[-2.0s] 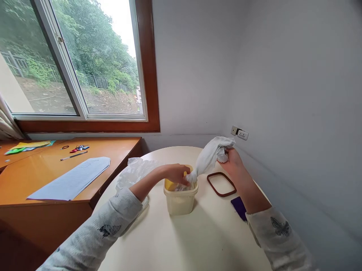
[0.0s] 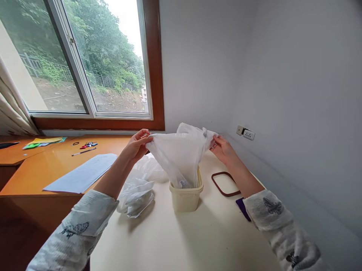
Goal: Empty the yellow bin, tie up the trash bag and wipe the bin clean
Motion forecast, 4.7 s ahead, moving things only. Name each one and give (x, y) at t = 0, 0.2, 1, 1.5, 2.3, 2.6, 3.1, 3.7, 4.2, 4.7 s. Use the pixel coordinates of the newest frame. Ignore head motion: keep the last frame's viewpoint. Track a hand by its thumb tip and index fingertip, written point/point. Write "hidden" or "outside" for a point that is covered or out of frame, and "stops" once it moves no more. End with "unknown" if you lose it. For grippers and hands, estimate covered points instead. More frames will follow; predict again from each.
white trash bag holding crumpled paper: (181, 153) (183, 153) (187, 163) (192, 166) (183, 159) (182, 193) (188, 186) (182, 178) (185, 177) (184, 190)
left hand: (154, 138)/(149, 134) (152, 139)/(148, 134) (164, 159)/(167, 156) (183, 159)/(182, 158) (157, 162)/(166, 153) (140, 226)/(131, 219) (171, 195)/(166, 192) (169, 170)/(165, 153) (179, 152)/(177, 142) (171, 159)/(181, 169)
right hand: (213, 136)/(214, 136) (217, 131)/(217, 131) (216, 139)/(216, 138) (198, 154)/(197, 153) (216, 131)/(214, 140) (218, 192)/(234, 199) (212, 180)/(216, 189) (215, 179)/(208, 168) (210, 166)/(208, 171) (202, 174)/(202, 179)

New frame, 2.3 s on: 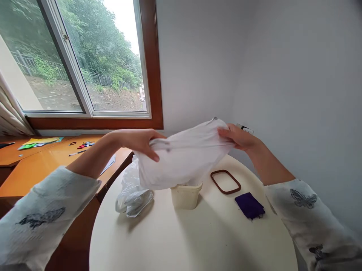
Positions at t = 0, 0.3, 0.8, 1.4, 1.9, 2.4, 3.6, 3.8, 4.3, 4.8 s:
white trash bag holding crumpled paper: (183, 157) (182, 192) (188, 185) (181, 176) (185, 175) (184, 188) (188, 192) stops
small yellow bin: (186, 196) (186, 196) (186, 196) (186, 196) (186, 196) (186, 196) (189, 185) stops
left hand: (156, 160)/(165, 151) (139, 226)/(130, 219) (170, 193)/(166, 191) (168, 168)/(165, 151) (179, 150)/(176, 140) (170, 158)/(181, 167) (176, 187)/(181, 172) (186, 195)/(187, 183) (190, 207)/(190, 191) (178, 219)/(182, 191)
right hand: (216, 128)/(214, 137) (219, 190)/(235, 197) (212, 178)/(216, 187) (215, 177)/(208, 166) (210, 164)/(208, 169) (202, 172)/(202, 177) (205, 190)/(205, 162) (198, 198)/(202, 166) (190, 204)/(190, 183) (197, 204)/(198, 179)

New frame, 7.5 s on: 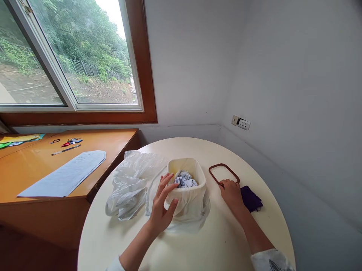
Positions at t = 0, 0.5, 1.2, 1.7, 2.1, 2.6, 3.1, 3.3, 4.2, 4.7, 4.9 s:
white trash bag holding crumpled paper: (185, 199) (185, 199) (185, 199) (185, 199) (185, 199) (185, 199) (185, 199) (185, 199) (185, 199) (180, 201) (182, 189)
small yellow bin: (186, 187) (186, 187) (186, 187) (186, 187) (186, 187) (186, 187) (186, 187) (186, 187) (186, 187) (186, 188) (188, 178)
brown bin rim ring: (224, 175) (215, 156) (179, 162) (184, 171) (185, 173) (185, 173) (186, 173) (185, 173) (186, 174) (185, 175) (188, 167)
left hand: (175, 197)/(179, 185) (164, 181)/(165, 172) (169, 165)/(166, 151) (171, 165)/(172, 158) (172, 166)/(176, 165) (171, 167)/(177, 165) (172, 167)/(173, 161) (178, 172)/(177, 158) (178, 179)/(173, 161) (184, 201)/(175, 175) unknown
right hand: (221, 185)/(219, 185) (215, 176)/(213, 173) (199, 176)/(200, 155) (189, 189)/(197, 164) (190, 188)/(200, 166) (192, 187)/(196, 171) (196, 189)/(194, 184) (198, 190)/(193, 185) (198, 193)/(197, 177) (193, 204)/(196, 183) (192, 194)/(197, 175)

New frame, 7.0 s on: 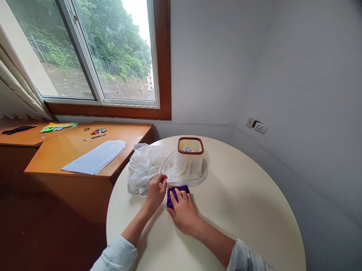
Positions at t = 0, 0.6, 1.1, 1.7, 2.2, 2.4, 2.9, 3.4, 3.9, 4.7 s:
left hand: (165, 179)/(168, 180) (174, 249)/(186, 220) (176, 263)/(187, 230) (175, 262)/(187, 230) (174, 260)/(188, 229) unknown
right hand: (169, 209)/(170, 193) (213, 251)/(205, 219) (212, 258)/(203, 226) (212, 259)/(203, 226) (213, 253)/(202, 226) (214, 253)/(202, 226) (214, 235)/(205, 222) (191, 153)/(189, 150) (190, 155)/(190, 154) (210, 181)/(205, 176)

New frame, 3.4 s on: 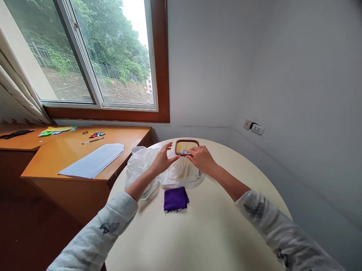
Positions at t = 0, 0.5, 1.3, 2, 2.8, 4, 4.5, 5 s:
folded purple cloth: (176, 199) (176, 199) (176, 199) (180, 203) (162, 188) stops
left hand: (179, 156)/(174, 144) (185, 159)/(177, 142) (176, 188)/(181, 183) (176, 212)/(178, 201) (160, 184)/(163, 183) (180, 165)/(178, 168) (184, 157)/(180, 150) (185, 154)/(180, 147)
right hand: (188, 156)/(186, 152) (188, 157)/(187, 156) (207, 183)/(201, 178) (203, 211)/(198, 195) (206, 203)/(202, 193) (192, 155)/(190, 154) stops

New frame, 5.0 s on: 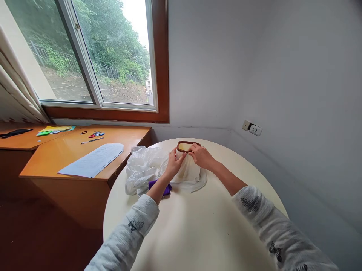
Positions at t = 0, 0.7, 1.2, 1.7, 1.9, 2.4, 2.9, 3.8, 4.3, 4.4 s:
brown bin rim ring: (189, 147) (190, 147) (192, 145) (203, 135) (217, 131) (235, 165) (232, 168) stops
left hand: (185, 153)/(180, 147) (186, 154)/(181, 147) (186, 157)/(181, 148) (190, 157)/(189, 156) (189, 157)/(189, 155) (182, 151)/(180, 148) (179, 153)/(176, 150) (172, 153)/(171, 151) (168, 155)/(170, 154) (172, 157)/(170, 155)
right hand: (190, 153)/(188, 153) (191, 153)/(188, 154) (191, 153)/(189, 153) (204, 145)/(202, 144) (216, 143)/(214, 141) (236, 172)/(232, 171) (241, 178)/(234, 176) (243, 180)/(238, 177) (219, 169)/(214, 168) (211, 168)/(207, 168)

